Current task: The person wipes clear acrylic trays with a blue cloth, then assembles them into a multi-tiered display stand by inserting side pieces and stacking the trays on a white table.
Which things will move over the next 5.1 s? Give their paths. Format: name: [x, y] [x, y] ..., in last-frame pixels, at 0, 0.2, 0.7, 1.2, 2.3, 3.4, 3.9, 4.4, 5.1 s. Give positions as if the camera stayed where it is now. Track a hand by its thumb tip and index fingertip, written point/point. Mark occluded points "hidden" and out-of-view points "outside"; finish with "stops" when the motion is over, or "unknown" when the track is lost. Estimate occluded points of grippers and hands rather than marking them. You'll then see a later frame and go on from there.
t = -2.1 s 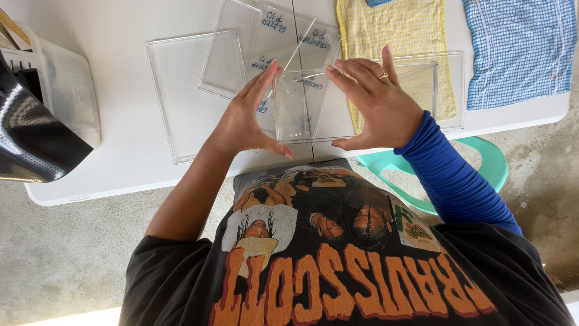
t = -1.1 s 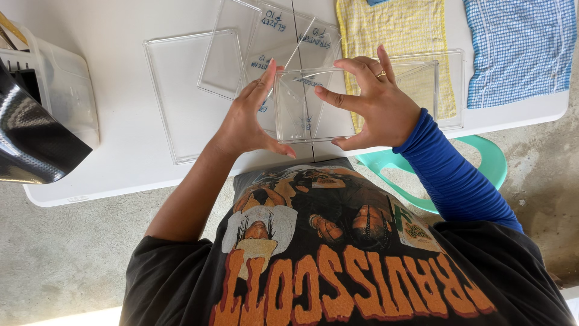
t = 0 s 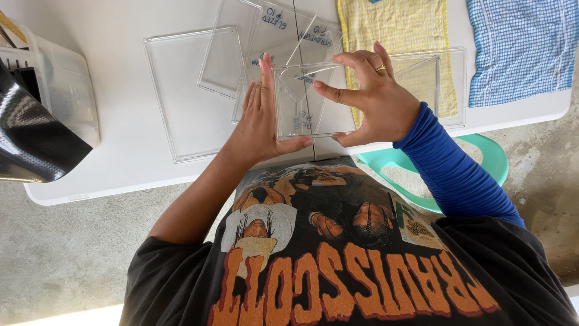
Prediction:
left hand: [313, 146]/[264, 63] [313, 142]/[264, 63] [312, 141]/[265, 63] [311, 140]/[268, 61] [311, 148]/[270, 57] [279, 128]/[275, 60] [270, 69]/[282, 68] [268, 69]/[271, 73] [288, 123]/[266, 57]
right hand: [337, 141]/[313, 91] [337, 141]/[313, 91] [338, 139]/[315, 91] [337, 137]/[313, 91] [335, 138]/[315, 73] [340, 140]/[318, 77] [338, 139]/[316, 79] [338, 139]/[314, 81] [332, 150]/[325, 65]

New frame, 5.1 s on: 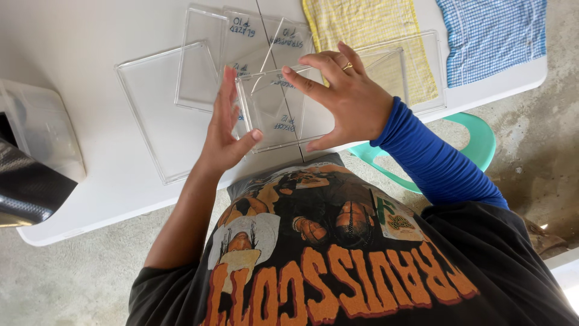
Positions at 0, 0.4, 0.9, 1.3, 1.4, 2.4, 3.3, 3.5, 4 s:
clear acrylic stand frame: [323, 98] [326, 102] [328, 97] [320, 97] [321, 98] [379, 32] [367, 59] stops
left hand: [261, 132]/[230, 71] [259, 127]/[237, 78] [224, 92]/[227, 91] [240, 76]/[272, 102] [247, 76]/[274, 104] [315, 42]/outside [310, 121]/[294, 37] [310, 116]/[296, 35] [317, 116]/[294, 39]
right hand: [309, 153]/[287, 72] [412, 61]/[418, 16] [427, 53]/[392, 58] [374, 51]/[367, 83] [363, 58]/[362, 92] [477, 6]/outside [405, 90]/[422, 4] [405, 90]/[417, 8] [411, 41]/outside

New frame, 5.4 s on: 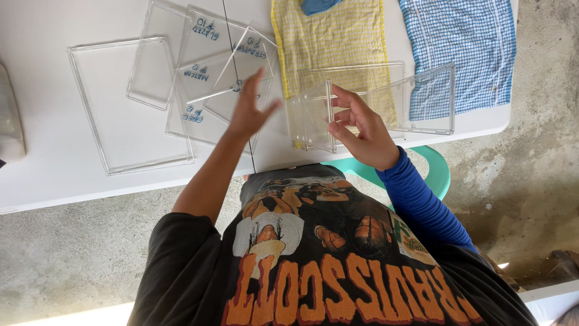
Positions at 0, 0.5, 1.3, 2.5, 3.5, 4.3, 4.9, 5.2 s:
clear acrylic stand frame: [371, 107] [370, 104] [364, 104] [366, 103] [364, 111] [362, 108] [357, 103] [361, 103]
narrow clear acrylic side panel: [165, 56] [165, 56] [169, 56] [308, 48] [281, 77] [384, 59] [366, 128] [377, 137]
left hand: [281, 104]/[262, 67] [232, 99]/[219, 58] [232, 68]/[201, 46] [248, 56]/[318, 80] [199, 12]/[310, 66] [302, 132]/[301, 101] [299, 127]/[295, 86] [297, 128]/[293, 80]
right hand: [330, 127]/[334, 87] [330, 132]/[334, 90] [323, 131]/[325, 88] [307, 124]/[315, 104] [329, 82]/[332, 92] [434, 30]/[433, 34] [393, 90]/[366, 89] [435, 118]/[369, 107]

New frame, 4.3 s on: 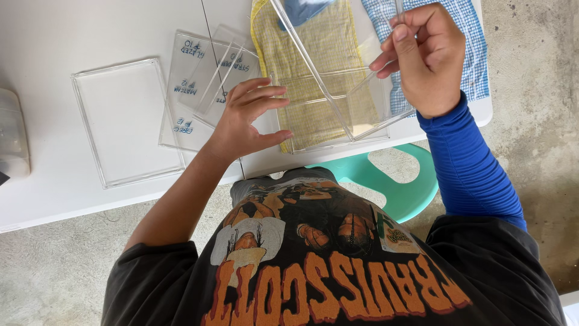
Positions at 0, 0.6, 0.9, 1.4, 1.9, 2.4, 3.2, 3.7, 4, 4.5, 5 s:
clear acrylic stand frame: [342, 107] [337, 102] [341, 102] [335, 103] [335, 105] [335, 104] [336, 103] [335, 102] [336, 100] [340, 102] [356, 96]
narrow clear acrylic side panel: [348, 54] [346, 125] [352, 131] [369, 63] [344, 97] [343, 97] [342, 96] [342, 97] [342, 95] [343, 95] [356, 92]
left hand: [290, 136]/[286, 106] [286, 132]/[278, 93] [284, 133]/[276, 87] [283, 144]/[273, 81] [280, 153]/[262, 73] [280, 154]/[263, 75] [278, 157]/[261, 74] [294, 145]/[255, 80] [296, 140]/[259, 81] [316, 145]/[304, 62] [317, 137]/[321, 63]
right hand: [400, 28]/[400, 32] [373, 89]/[348, 91] [414, 112]/[349, 105] [393, 140]/[393, 41] [363, 136]/[323, 91] [360, 137]/[321, 92] [358, 137]/[320, 92] [355, 137]/[316, 100] [355, 134]/[315, 101] [356, 140]/[325, 70] [406, 144]/[425, 54]

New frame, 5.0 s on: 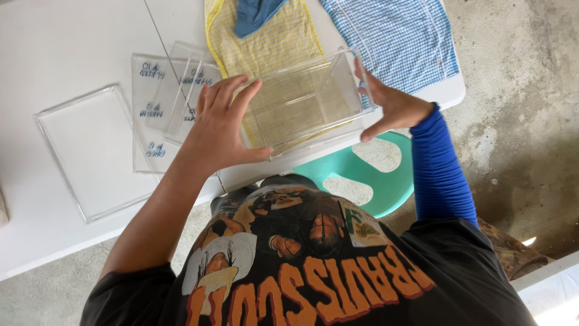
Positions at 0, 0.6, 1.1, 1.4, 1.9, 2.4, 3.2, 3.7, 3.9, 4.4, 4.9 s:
clear acrylic stand frame: [297, 107] [313, 99] [319, 96] [317, 96] [314, 95] [316, 96] [310, 97] [311, 94] [309, 94] [317, 98] [276, 79]
narrow clear acrylic side panel: [294, 104] [309, 92] [316, 91] [314, 90] [313, 88] [315, 90] [309, 95] [312, 92] [309, 91] [321, 92] [287, 114]
left hand: [270, 152]/[256, 83] [275, 145]/[265, 74] [279, 144]/[265, 73] [277, 144]/[265, 75] [279, 142]/[265, 74] [282, 146]/[266, 74] [240, 113]/[234, 126] [232, 110]/[234, 122] [223, 107]/[231, 111] [235, 111]/[226, 86] [193, 123]/[191, 97]
right hand: [362, 141]/[362, 53] [367, 121]/[360, 40] [375, 120]/[374, 33] [374, 121]/[374, 33] [354, 122]/[380, 34] [369, 117]/[377, 38] [381, 78]/[380, 43] [393, 71]/[383, 41] [408, 58]/[384, 45] [391, 64]/[380, 56] [355, 94]/[352, 65]

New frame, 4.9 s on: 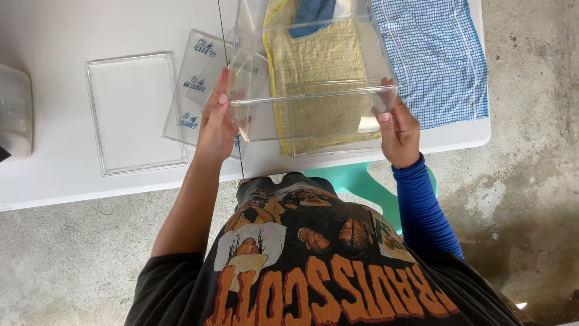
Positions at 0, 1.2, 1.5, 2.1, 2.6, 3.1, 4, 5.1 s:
clear acrylic stand frame: [312, 77] [296, 93] [295, 96] [296, 92] [295, 84] [291, 78] [254, 105] [302, 100]
narrow clear acrylic side panel: [313, 113] [295, 153] [295, 157] [297, 156] [294, 156] [295, 142] [269, 173] [299, 159]
left hand: [222, 97]/[225, 71] [253, 150]/[247, 136] [245, 132]/[242, 131] [248, 121]/[251, 128] [245, 124]/[243, 117] [225, 123]/[230, 90] [208, 152]/[209, 139] [255, 127]/[252, 121]
right hand: [384, 112]/[388, 84] [346, 156]/[343, 146] [353, 122]/[342, 128] [340, 114]/[337, 128] [346, 111]/[338, 113] [371, 96]/[356, 82] [310, 121]/[306, 120] [389, 111]/[387, 116]

